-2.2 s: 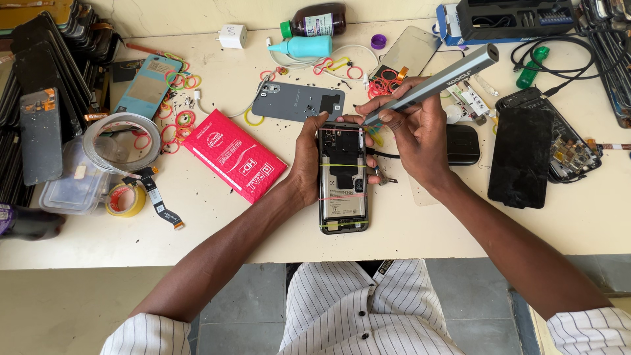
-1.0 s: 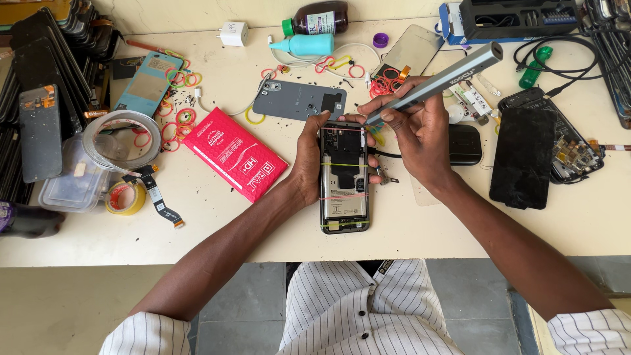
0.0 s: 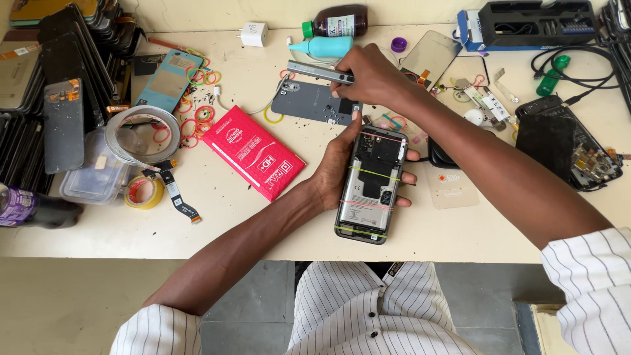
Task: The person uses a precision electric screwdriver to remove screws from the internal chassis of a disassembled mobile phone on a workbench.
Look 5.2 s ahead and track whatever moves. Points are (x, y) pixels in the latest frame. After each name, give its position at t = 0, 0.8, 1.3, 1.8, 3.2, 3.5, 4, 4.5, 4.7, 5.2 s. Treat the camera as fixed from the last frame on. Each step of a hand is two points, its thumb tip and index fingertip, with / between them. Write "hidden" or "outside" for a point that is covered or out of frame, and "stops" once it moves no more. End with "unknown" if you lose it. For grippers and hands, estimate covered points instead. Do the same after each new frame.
grey electric screwdriver: (337, 76) (329, 84) (380, 131) (381, 142) (466, 78) (440, 132) (440, 127) (436, 125) (436, 122) (441, 115)
left hand: (353, 108)/(408, 130) (358, 114)/(405, 131) (351, 117)/(394, 129) (333, 108)/(394, 125) (387, 152)/(389, 126) (381, 148)/(386, 121) (381, 151)/(386, 120) (385, 156)/(384, 123) (385, 154)/(383, 125) (386, 160)/(380, 124)
right hand: (338, 96)/(336, 87) (336, 101)/(346, 91) (373, 142)/(380, 133) (378, 153)/(374, 138) (421, 105)/(431, 89) (386, 145)/(404, 131) (386, 146)/(402, 130) (384, 144)/(399, 129) (382, 142)/(398, 128) (387, 138)/(403, 125)

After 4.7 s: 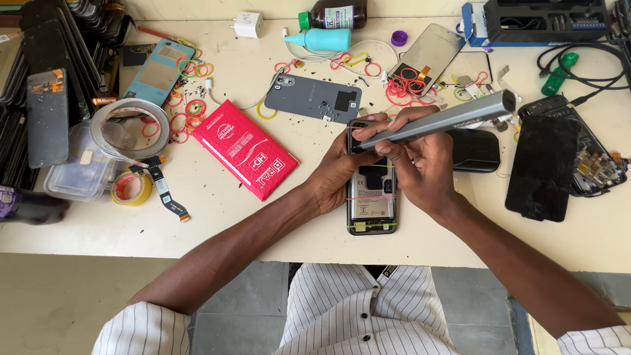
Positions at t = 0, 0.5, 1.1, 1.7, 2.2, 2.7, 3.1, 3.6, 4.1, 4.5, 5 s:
grey electric screwdriver: (436, 122) (441, 115) (437, 122) (437, 121) (435, 115) (341, 90) (331, 101) (330, 86) (392, 116) (393, 123) (390, 127)
left hand: (382, 154)/(381, 123) (382, 159)/(378, 122) (384, 161)/(375, 123) (385, 168)/(379, 121) (386, 167)/(382, 125) (387, 170)/(387, 128) (386, 170)/(387, 127) (385, 167)/(385, 125) (385, 165)/(385, 130) (385, 164)/(383, 135) (384, 157)/(384, 129)
right hand: (379, 142)/(396, 128) (384, 137)/(401, 125) (384, 137)/(398, 125) (384, 138)/(397, 125) (380, 139)/(395, 122) (355, 114)/(349, 105) (338, 118)/(342, 99) (344, 103)/(351, 102) (379, 139)/(380, 123) (384, 140)/(386, 124) (389, 141)/(386, 127)

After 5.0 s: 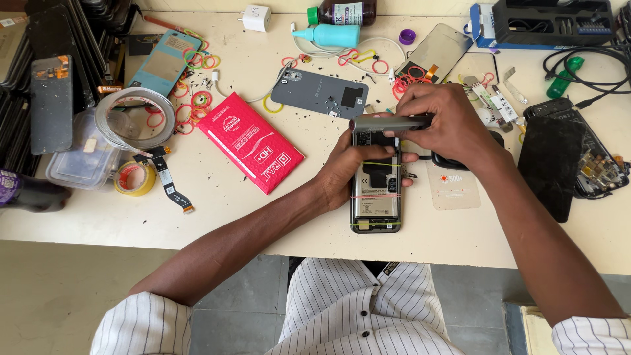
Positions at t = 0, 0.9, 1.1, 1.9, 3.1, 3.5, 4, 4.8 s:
grey electric screwdriver: (396, 123) (472, 66) (470, 70) (447, 95) (449, 91) (451, 81) (347, 81) (331, 98)
left hand: (390, 153)/(390, 125) (386, 135)/(387, 120) (387, 135)/(384, 121) (383, 133)/(383, 121) (388, 138)/(384, 121) (388, 137)/(385, 124) (386, 146)/(390, 124) (391, 157)/(400, 136)
right hand: (395, 138)/(392, 124) (424, 92)/(438, 77) (422, 95)/(437, 84) (403, 118)/(415, 103) (402, 119)/(414, 100) (403, 111)/(409, 89) (356, 108)/(354, 98) (340, 115)/(347, 97)

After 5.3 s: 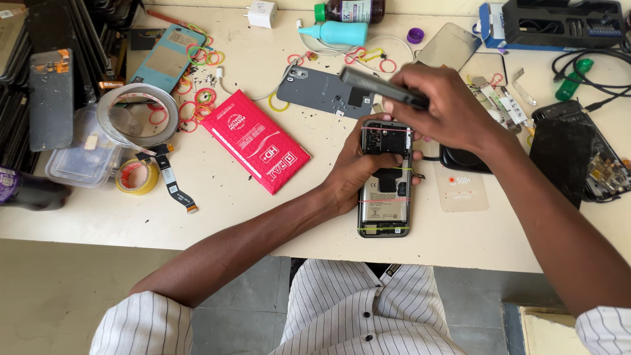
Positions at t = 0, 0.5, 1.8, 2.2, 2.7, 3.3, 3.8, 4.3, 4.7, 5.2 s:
grey electric screwdriver: (388, 91) (400, 121) (474, 66) (469, 75) (470, 74) (468, 75) (459, 89) stops
left hand: (402, 161)/(394, 119) (402, 165)/(395, 126) (402, 156)/(397, 121) (401, 156)/(398, 122) (400, 156)/(400, 122) (401, 155)/(397, 120) (401, 157)/(396, 126) (404, 154)/(398, 131) (404, 155)/(396, 127) (401, 156)/(398, 135)
right hand: (390, 111)/(397, 102) (389, 138)/(388, 123) (434, 93)/(443, 70) (425, 101)/(435, 79) (426, 101)/(436, 78) (428, 100)/(436, 78) (408, 118)/(424, 99) (413, 118)/(424, 101) (408, 118)/(424, 97) (407, 118)/(422, 101)

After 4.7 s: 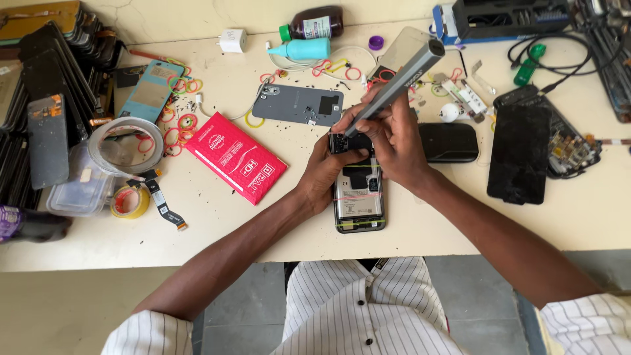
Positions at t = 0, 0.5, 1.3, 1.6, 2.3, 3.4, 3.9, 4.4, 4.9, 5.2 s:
opened phone wrapped in rubber bands: (357, 179) (356, 179) (354, 180) (352, 179) (350, 180) (361, 183) (373, 159) (374, 113) (335, 158) (342, 169)
grey electric screwdriver: (393, 89) (393, 91) (401, 71) (323, 80) (306, 95) (302, 101) (364, 45) (401, 44) (394, 74) (383, 97)
left hand: (366, 155)/(359, 130) (363, 156)/(361, 137) (363, 156)/(362, 136) (363, 153)/(368, 140) (361, 158)/(368, 144) (371, 165)/(359, 134) (365, 173)/(365, 125) (335, 120)/(334, 100) (330, 109)/(346, 106) (350, 136)/(360, 99)
right hand: (356, 121)/(368, 101) (355, 121)/(368, 105) (364, 108)/(367, 79) (329, 114)/(330, 106) (317, 116)/(323, 103) (315, 126)/(319, 93) (362, 67)/(374, 58) (399, 75)/(399, 78) (381, 99)/(382, 97) (366, 120)/(368, 116)

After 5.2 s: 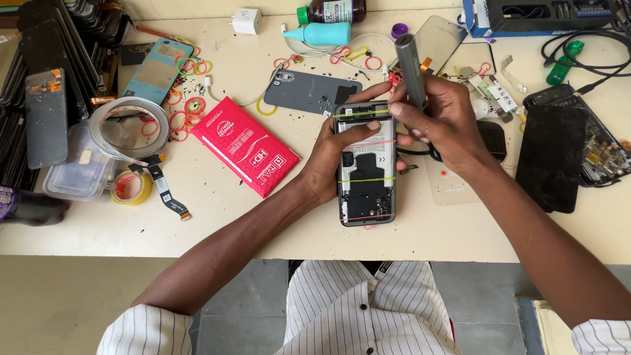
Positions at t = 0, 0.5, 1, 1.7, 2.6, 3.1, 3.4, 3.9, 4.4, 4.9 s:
opened phone wrapped in rubber bands: (366, 164) (367, 169) (370, 172) (368, 174) (367, 177) stops
grey electric screwdriver: (415, 87) (404, 96) (409, 94) (408, 70) (459, 71) (450, 78) (448, 81) (450, 77) stops
left hand: (378, 128)/(390, 88) (386, 149)/(390, 93) (390, 149)/(381, 91) (371, 126)/(382, 112) (377, 122)/(376, 119) (379, 125)/(376, 122) (379, 127)/(379, 121) (380, 125)/(380, 120) (382, 133)/(379, 122) (387, 142)/(380, 122)
right hand: (394, 112)/(397, 107) (383, 118)/(387, 110) (380, 117)/(385, 111) (405, 98)/(397, 67) (402, 102)/(427, 80) (395, 106)/(419, 86) (395, 107)/(417, 89) (397, 104)/(418, 83) (396, 105)/(416, 85) (396, 105)/(416, 89)

